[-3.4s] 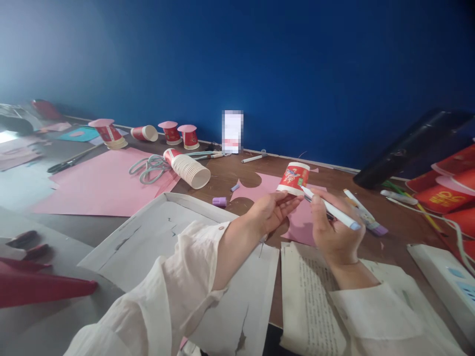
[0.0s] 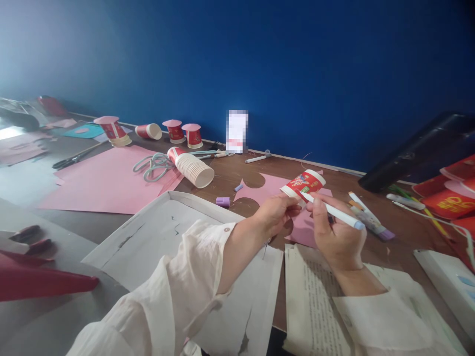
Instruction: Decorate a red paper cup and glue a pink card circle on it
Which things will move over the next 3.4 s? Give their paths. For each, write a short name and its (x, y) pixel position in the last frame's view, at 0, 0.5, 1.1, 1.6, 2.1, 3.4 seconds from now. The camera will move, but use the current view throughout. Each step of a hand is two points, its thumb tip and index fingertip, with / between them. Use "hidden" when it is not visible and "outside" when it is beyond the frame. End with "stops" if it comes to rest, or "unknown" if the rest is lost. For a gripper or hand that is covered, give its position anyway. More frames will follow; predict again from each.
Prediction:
left hand: (300, 199)/(301, 196) (295, 197)/(298, 196) (294, 194)/(297, 195) (294, 195)/(298, 193) (294, 194)/(297, 192) (292, 191)/(293, 188)

